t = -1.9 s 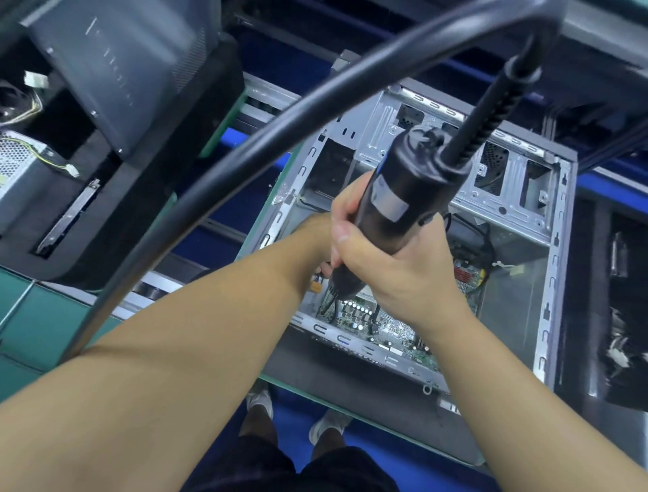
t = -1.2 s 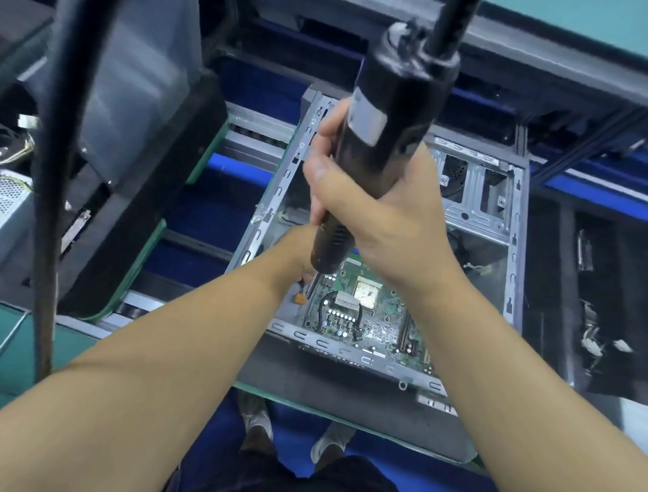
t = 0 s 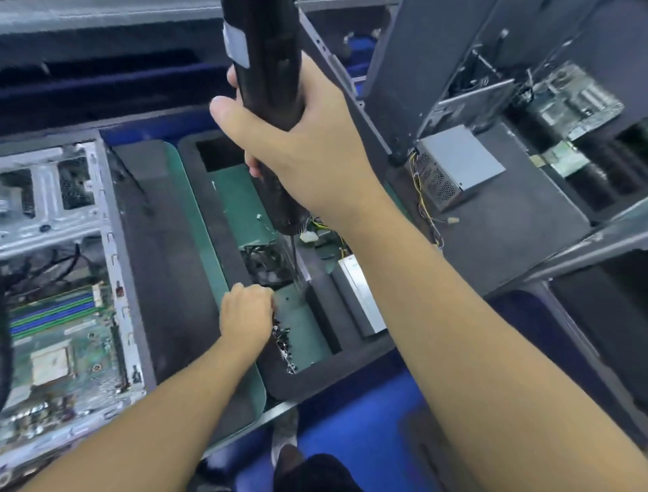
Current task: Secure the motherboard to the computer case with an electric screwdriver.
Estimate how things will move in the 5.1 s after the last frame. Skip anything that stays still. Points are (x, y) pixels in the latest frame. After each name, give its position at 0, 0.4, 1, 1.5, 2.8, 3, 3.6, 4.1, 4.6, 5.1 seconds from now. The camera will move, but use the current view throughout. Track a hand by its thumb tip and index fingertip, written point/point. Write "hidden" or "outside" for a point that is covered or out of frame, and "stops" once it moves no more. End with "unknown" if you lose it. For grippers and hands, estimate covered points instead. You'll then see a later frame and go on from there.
black electric screwdriver: (271, 101) (279, 102) (289, 103) outside hidden hidden outside outside outside outside

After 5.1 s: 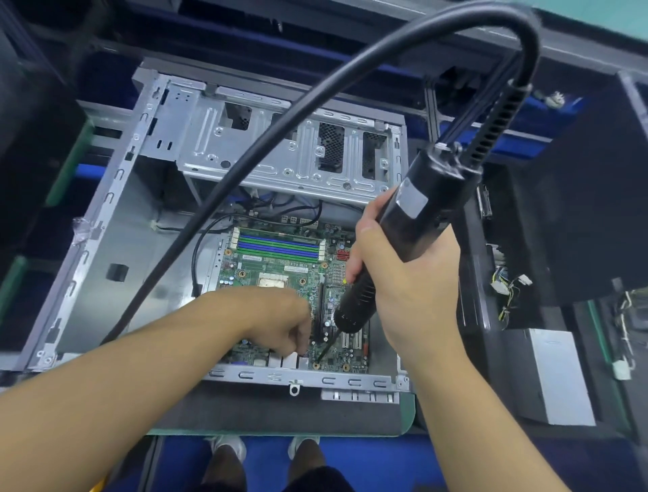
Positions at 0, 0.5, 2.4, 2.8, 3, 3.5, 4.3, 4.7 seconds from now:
black electric screwdriver: (405, 233) (406, 240) (413, 309) (395, 269) (391, 269) (380, 269) (367, 276) (391, 302)
small screw: (317, 365) (319, 366) hidden (283, 363) (288, 364) (303, 367) hidden hidden
left hand: (285, 344)/(305, 351) (283, 346)/(304, 351) (286, 340)/(287, 346) (303, 343)/(303, 333) (300, 345)/(302, 337) (293, 343)/(302, 350) stops
right hand: (359, 224)/(369, 218) (362, 227)/(374, 226) (336, 294)/(353, 252) (349, 267)/(344, 264) unknown

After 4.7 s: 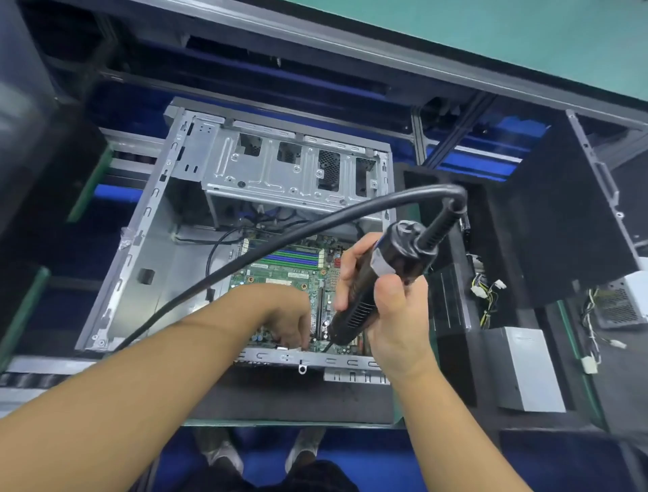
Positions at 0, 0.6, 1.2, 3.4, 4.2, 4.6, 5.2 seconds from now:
black electric screwdriver: (377, 279) (385, 297) (387, 295) (390, 277) (466, 247) (522, 228) outside
left hand: (295, 342)/(304, 345) (300, 337)/(304, 343) (302, 344)/(303, 346) (299, 346)/(309, 349) (315, 348)/(305, 352) (330, 347)/(312, 349) (481, 238)/(456, 253)
right hand: (373, 262)/(352, 250) (354, 277)/(352, 278) (359, 280)/(356, 273) (368, 254)/(357, 275) (486, 217)/(434, 226) (573, 193)/(490, 209) outside

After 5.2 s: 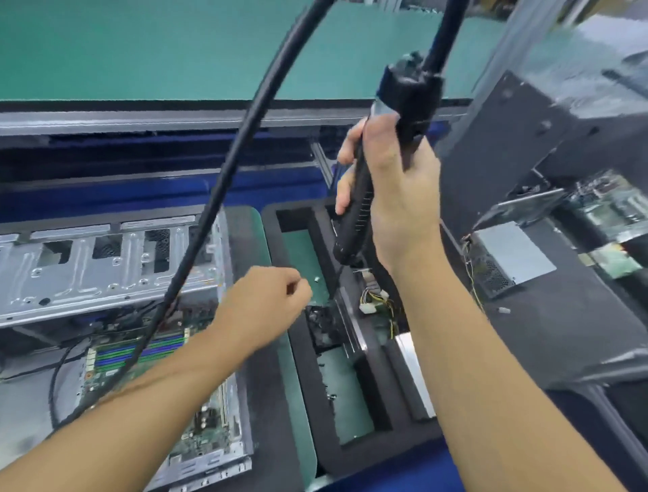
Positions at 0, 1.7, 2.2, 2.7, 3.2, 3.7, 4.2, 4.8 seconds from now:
black electric screwdriver: (383, 157) (402, 244) (389, 207) (366, 141) outside outside outside outside
small screw: hidden hidden hidden hidden (156, 353) (134, 369) (154, 364) (145, 363)
right hand: (368, 99)/(353, 136) (400, 228)/(380, 235) unknown

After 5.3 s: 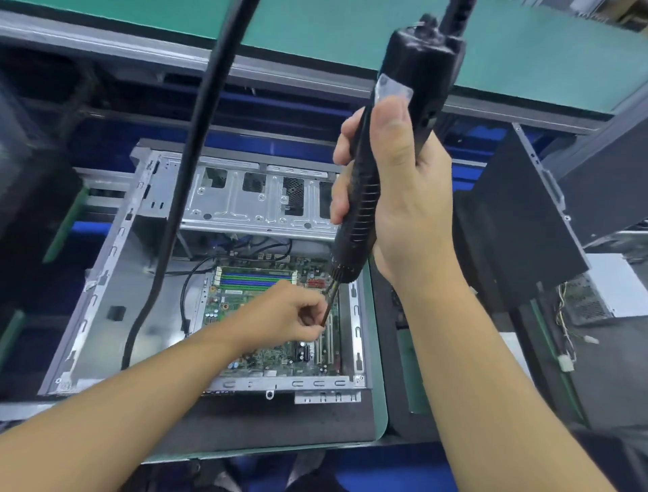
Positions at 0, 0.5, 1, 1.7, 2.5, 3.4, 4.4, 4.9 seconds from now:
black electric screwdriver: (387, 152) (364, 240) (348, 264) (358, 263) (363, 261) (357, 279) (356, 318) (358, 318)
small screw: (322, 326) (321, 341) (319, 357) (316, 356) (314, 354) (312, 361) hidden hidden
left hand: (320, 330)/(316, 329) (323, 371)/(332, 367) (314, 354)/(326, 353) (308, 271)/(302, 257) (315, 271)/(309, 258) (314, 280)/(308, 255) (315, 281)/(305, 259) (313, 285)/(305, 266)
right hand: (376, 105)/(344, 137) (356, 211)/(339, 234) (331, 239)/(324, 257) (349, 241)/(333, 258) (359, 233)/(340, 251) (349, 262)/(331, 266) (342, 308)/(337, 301) (347, 302)/(336, 306)

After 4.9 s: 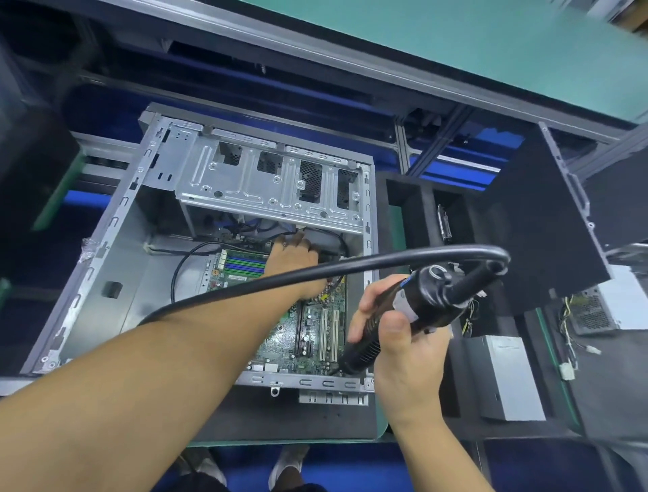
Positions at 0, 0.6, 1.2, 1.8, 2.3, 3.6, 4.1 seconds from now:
black electric screwdriver: (403, 312) (399, 309) (414, 294) (454, 252) (505, 244) (622, 233) hidden
left hand: (322, 275)/(313, 255) (322, 271)/(313, 246) (340, 277)/(342, 269) (316, 361)/(309, 350) (336, 359)/(326, 350) unknown
right hand: (396, 294)/(373, 298) (390, 302)/(368, 291) (404, 265)/(389, 268) (448, 222)/(425, 238) (498, 204)/(464, 222) (634, 206)/(599, 214) unknown

